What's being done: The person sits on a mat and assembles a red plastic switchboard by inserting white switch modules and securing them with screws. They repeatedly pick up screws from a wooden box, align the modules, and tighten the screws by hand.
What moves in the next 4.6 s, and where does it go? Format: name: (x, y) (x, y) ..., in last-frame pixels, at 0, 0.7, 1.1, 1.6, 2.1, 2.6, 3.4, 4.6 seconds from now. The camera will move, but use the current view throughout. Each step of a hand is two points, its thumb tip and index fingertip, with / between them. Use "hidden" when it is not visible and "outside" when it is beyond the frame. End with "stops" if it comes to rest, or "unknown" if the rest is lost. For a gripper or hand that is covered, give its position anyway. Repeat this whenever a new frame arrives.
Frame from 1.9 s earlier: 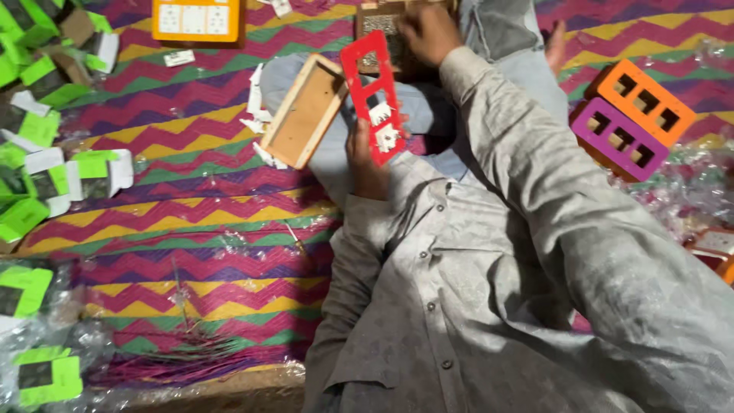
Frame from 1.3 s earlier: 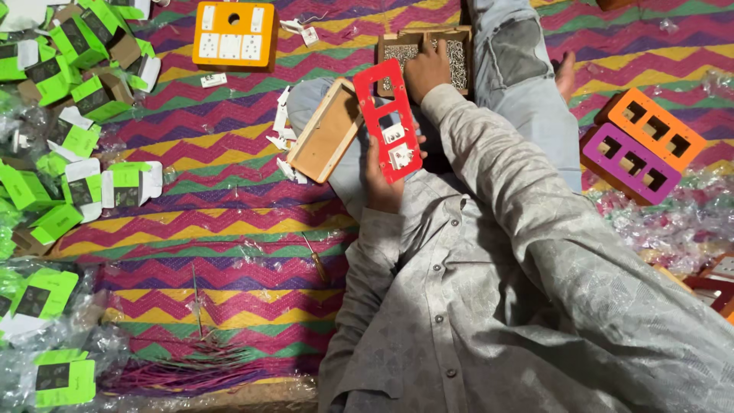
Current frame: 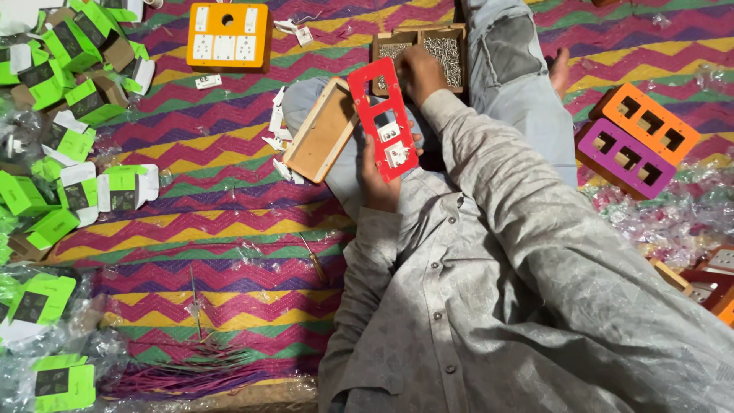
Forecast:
right hand: (398, 64)/(393, 53) (437, 114)/(433, 103) (429, 122)/(427, 122) (412, 129)/(408, 119) (408, 132)/(404, 124) (406, 134)/(406, 125) (407, 146)/(408, 134) (413, 141)/(408, 127)

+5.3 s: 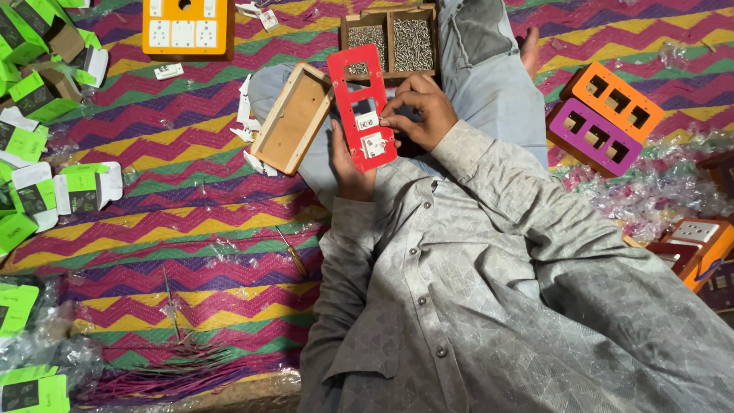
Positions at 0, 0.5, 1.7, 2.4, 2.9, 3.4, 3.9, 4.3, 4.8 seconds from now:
red switchboard faceplate: (362, 108) (390, 102) (374, 115) (373, 113) (378, 114) (383, 115) (390, 117) stops
left hand: (331, 126)/(362, 108) (364, 125)/(367, 111) (377, 123)/(384, 113) (378, 122)/(384, 112) (385, 124)/(387, 115) (391, 126)/(392, 117) (395, 129)/(399, 121) stops
right hand: (385, 125)/(387, 114) (394, 102)/(388, 85) (408, 42)/(408, 35) (418, 114)/(415, 111) (402, 132)/(406, 122) (400, 140)/(411, 123) (408, 137)/(415, 116) stops

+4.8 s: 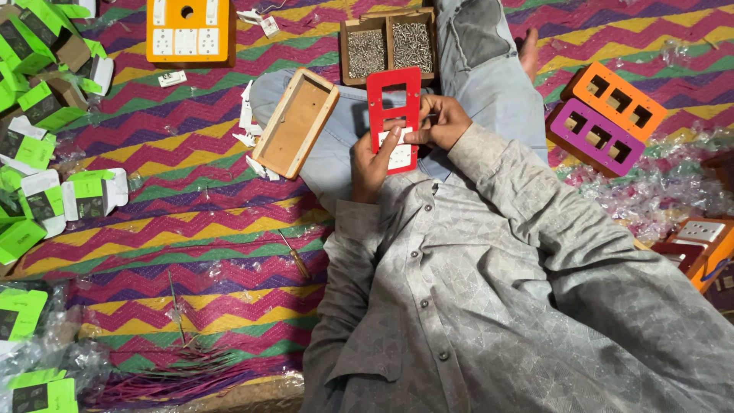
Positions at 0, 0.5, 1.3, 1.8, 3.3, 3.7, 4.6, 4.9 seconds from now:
red switchboard faceplate: (393, 119) (379, 117) (387, 107) (397, 110) (344, 130) (352, 131) (361, 122) (363, 122)
left hand: (395, 132)/(401, 125) (382, 127)/(389, 121) (422, 144)/(379, 112) (432, 150)/(409, 105) (314, 134)/(354, 111) (320, 134)/(358, 109) (333, 123)/(360, 98) (333, 123)/(356, 105)
right hand: (408, 137)/(421, 121) (403, 131)/(404, 114) (423, 95)/(418, 92) (429, 93)/(422, 90) (362, 64)/(365, 61) (369, 66)/(369, 64) (385, 116)/(380, 103) (381, 117)/(377, 107)

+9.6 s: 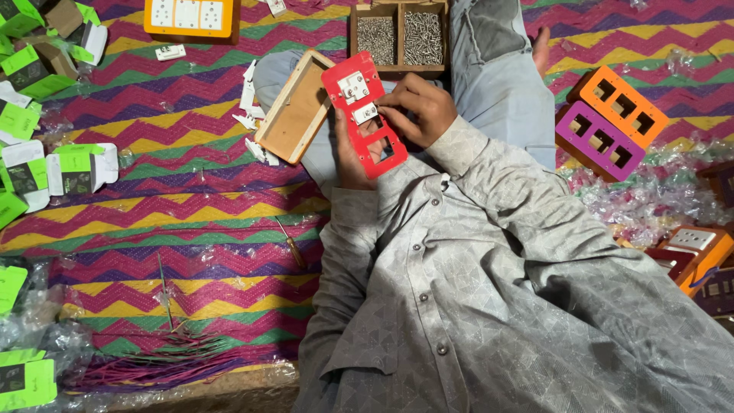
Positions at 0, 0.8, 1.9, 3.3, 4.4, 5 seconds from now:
left hand: (335, 112)/(357, 91) (333, 114)/(357, 91) (336, 119)/(358, 91) (337, 123)/(358, 94) (325, 121)/(353, 88) (324, 123)/(349, 88)
right hand: (386, 111)/(381, 100) (387, 112)/(380, 100) (386, 104)/(384, 94) (385, 108)/(383, 97) (381, 126)/(375, 97) (378, 128)/(376, 107)

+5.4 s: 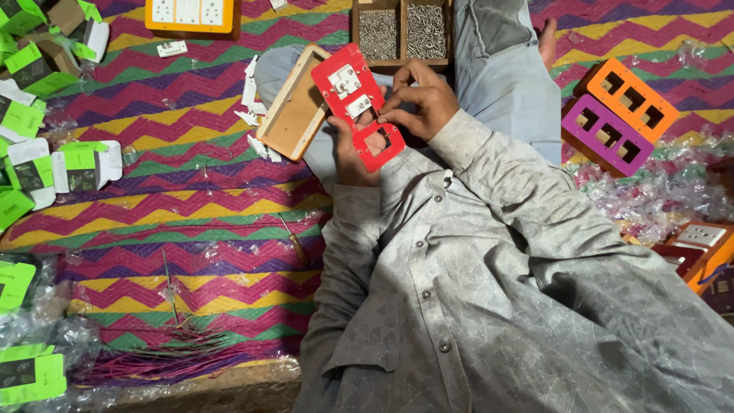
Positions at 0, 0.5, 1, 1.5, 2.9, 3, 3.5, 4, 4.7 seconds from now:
red switchboard faceplate: (358, 108) (359, 109) (379, 106) (388, 89) (423, 81) (421, 81) (418, 81) (413, 85) (394, 122)
white switch module: (260, 148) (260, 148) (260, 148) (260, 148) (260, 148) (260, 148) (261, 146) (255, 161) (403, 136)
left hand: (327, 120)/(351, 84) (327, 119)/(352, 85) (326, 125)/(371, 101) (349, 115)/(360, 86) (392, 148)/(390, 150) (361, 163)/(368, 175) (286, 146)/(277, 151) (263, 169)/(263, 165) (389, 149)/(386, 147)
right hand: (380, 123)/(382, 103) (382, 121)/(379, 95) (380, 115)/(385, 88) (404, 73)/(395, 60) (443, 50)/(434, 53) (443, 50)/(435, 52) (441, 50)/(435, 51) (437, 52)/(430, 54) (397, 90)/(391, 91)

